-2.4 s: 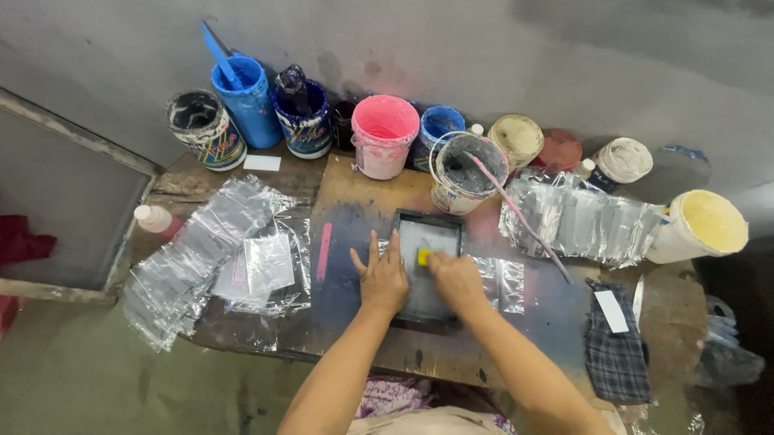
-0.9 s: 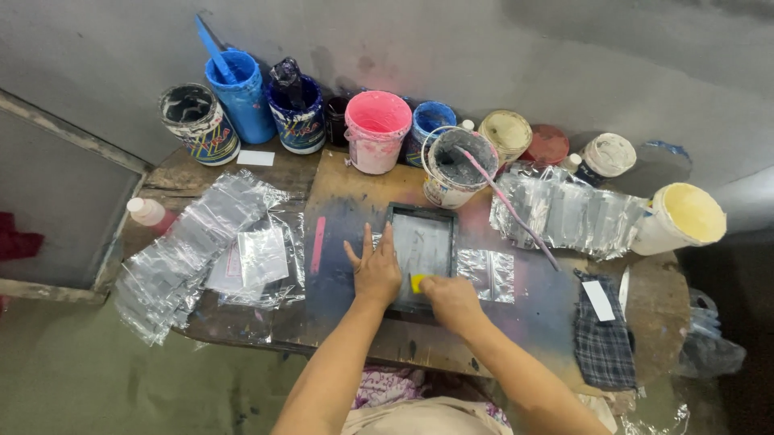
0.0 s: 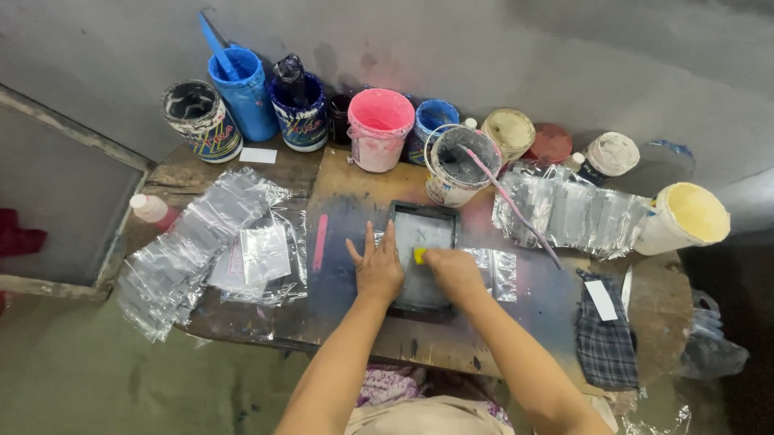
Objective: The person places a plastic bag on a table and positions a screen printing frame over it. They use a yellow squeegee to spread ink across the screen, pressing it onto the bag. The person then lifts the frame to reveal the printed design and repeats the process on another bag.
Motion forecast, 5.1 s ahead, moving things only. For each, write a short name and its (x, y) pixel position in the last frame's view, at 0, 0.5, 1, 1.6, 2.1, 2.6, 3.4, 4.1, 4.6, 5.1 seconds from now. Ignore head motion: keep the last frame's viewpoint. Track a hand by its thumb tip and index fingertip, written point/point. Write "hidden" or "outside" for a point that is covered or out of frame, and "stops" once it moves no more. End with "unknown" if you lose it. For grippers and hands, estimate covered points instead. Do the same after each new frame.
yellow squeegee: (422, 256) (418, 285) (423, 227) (421, 279) (435, 239) (428, 302) (419, 298) (420, 219) (414, 260) (414, 310)
right hand: (433, 260)/(430, 264) (425, 289)/(425, 288) (429, 229)/(430, 222) (432, 286)/(425, 284) (439, 243)/(440, 239) (440, 305)/(436, 305) (429, 298)/(429, 298) (426, 220)/(426, 215) (427, 264)/(423, 269) (411, 317)/(414, 298)

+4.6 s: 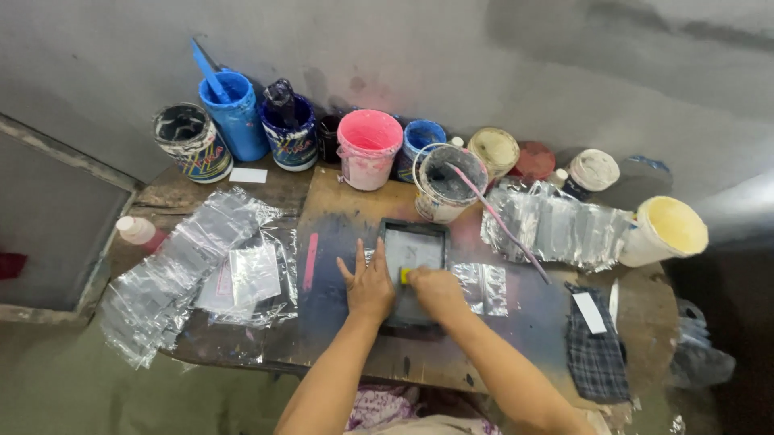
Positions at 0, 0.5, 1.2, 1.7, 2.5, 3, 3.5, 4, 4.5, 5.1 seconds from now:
yellow squeegee: (406, 277) (407, 383) (451, 388) stops
black screen printing frame: (411, 275) (413, 276) (414, 280) (417, 282) (419, 279) (422, 274) (472, 292) (449, 286) (448, 285) (443, 283)
left hand: (378, 271)/(379, 241) (390, 268)/(383, 241) (363, 278)/(321, 246) (363, 283)/(325, 247) (363, 283)/(324, 247) (364, 283)/(325, 248) (358, 280)/(325, 246) stops
right hand: (419, 280)/(416, 285) (404, 334)/(407, 316) (449, 321)/(459, 305) (449, 321)/(458, 305) (452, 319)/(460, 303) (455, 318)/(460, 303) (507, 338)/(513, 321) (485, 328)/(492, 311) (485, 322)/(490, 304) (479, 319)/(484, 303)

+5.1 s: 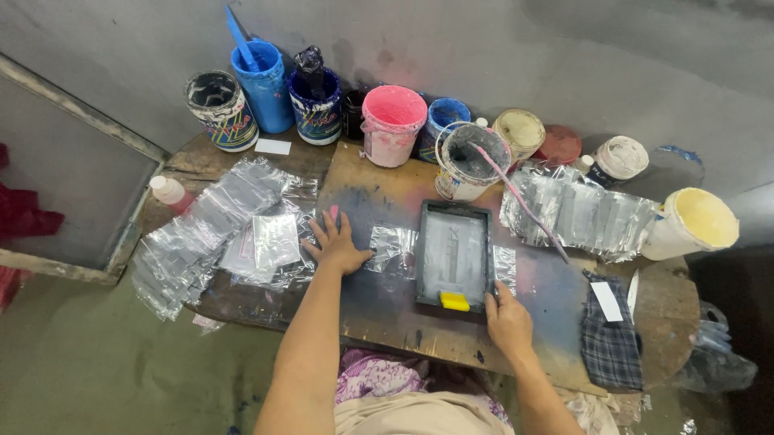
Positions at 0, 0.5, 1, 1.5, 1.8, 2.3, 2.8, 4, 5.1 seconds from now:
right hand: (489, 295)/(495, 281) (500, 297)/(507, 283) (494, 295)/(501, 280) (489, 294)/(495, 280) (488, 293)/(494, 280) (489, 293)/(495, 280) (487, 294)/(493, 279) (487, 294)/(492, 281) (497, 275)/(494, 255)

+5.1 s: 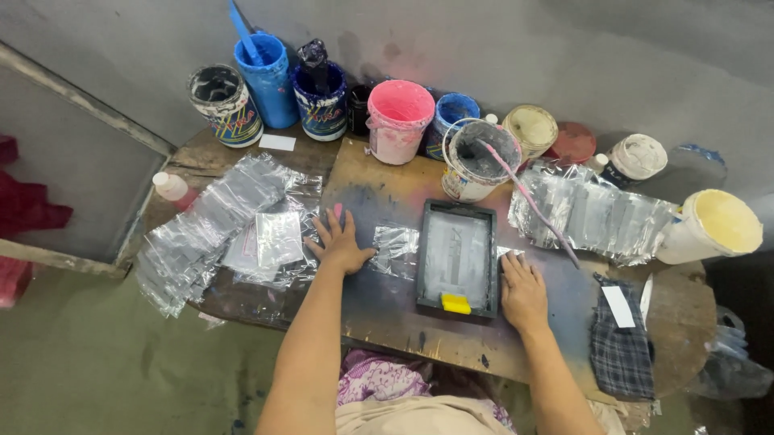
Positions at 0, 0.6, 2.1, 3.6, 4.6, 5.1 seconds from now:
left hand: (373, 251)/(346, 215) (372, 249)/(346, 214) (380, 228)/(349, 212) (372, 230)/(350, 213) (372, 223)/(345, 208) (297, 256)/(350, 228)
right hand: (505, 277)/(502, 257) (505, 277)/(503, 256) (505, 274)/(507, 256) (502, 273)/(502, 254) (502, 271)/(506, 251) (580, 316)/(596, 301)

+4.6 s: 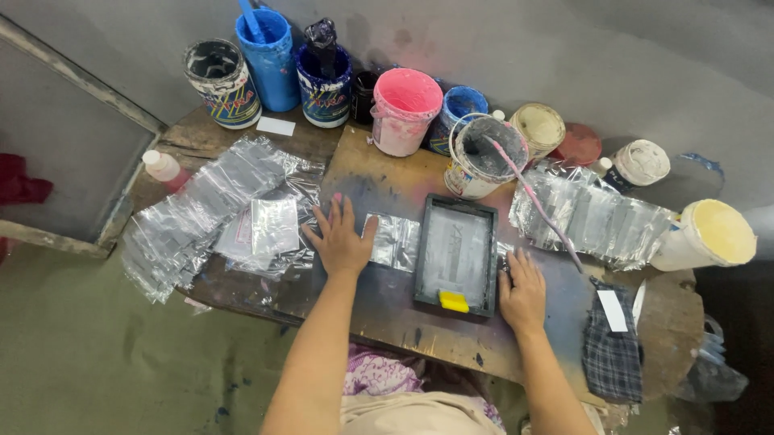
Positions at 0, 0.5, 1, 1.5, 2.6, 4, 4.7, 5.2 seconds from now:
dark plaid cloth: (612, 344) (617, 344) (534, 323) (500, 375) (490, 341) (587, 341) stops
left hand: (374, 219)/(346, 201) (297, 249)/(352, 223) (492, 314)/(492, 296) (512, 377)/(519, 377) (518, 349)/(517, 331) (401, 293)/(407, 264) (401, 294)/(409, 265) (402, 294)/(410, 271)
right hand: (502, 273)/(507, 253) (575, 321)/(592, 308) (560, 334)/(561, 321) (536, 373)/(516, 360) (530, 331)/(518, 318) (492, 293)/(500, 282) (486, 296)/(494, 283) (485, 294)/(493, 282)

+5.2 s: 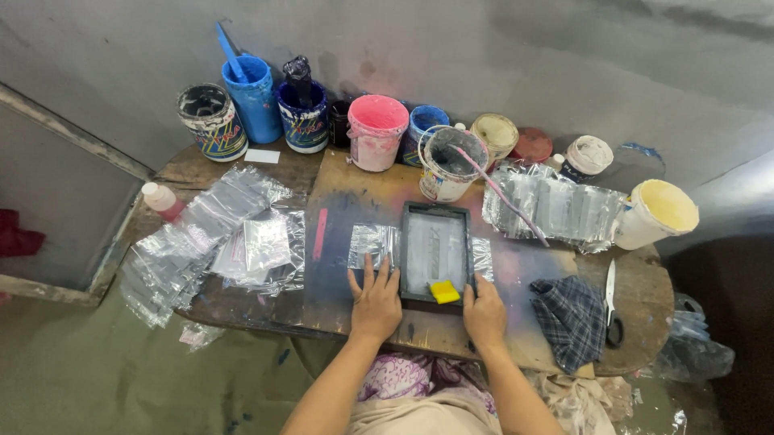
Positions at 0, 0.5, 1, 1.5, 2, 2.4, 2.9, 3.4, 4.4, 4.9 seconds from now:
yellow squeegee: (444, 291) (444, 291) (444, 291) (442, 293) (436, 291) (445, 263) (441, 293) (440, 233) (446, 256) (442, 237)
left hand: (392, 293)/(397, 271) (392, 292)/(390, 260) (394, 288)/(390, 263) (421, 252)/(416, 232) (415, 247)/(409, 222) (416, 246)/(411, 221) (417, 245)/(411, 220) (415, 244)/(409, 218) (411, 245)/(407, 218) (409, 247)/(407, 218)
right hand: (469, 286)/(476, 274) (469, 286)/(475, 274) (470, 284)/(481, 275) (453, 299)/(452, 289) (445, 292)/(443, 287) (457, 259)/(450, 253) (450, 288)/(447, 283) (445, 235)/(447, 231) (452, 261)/(454, 264) (453, 241)/(449, 238)

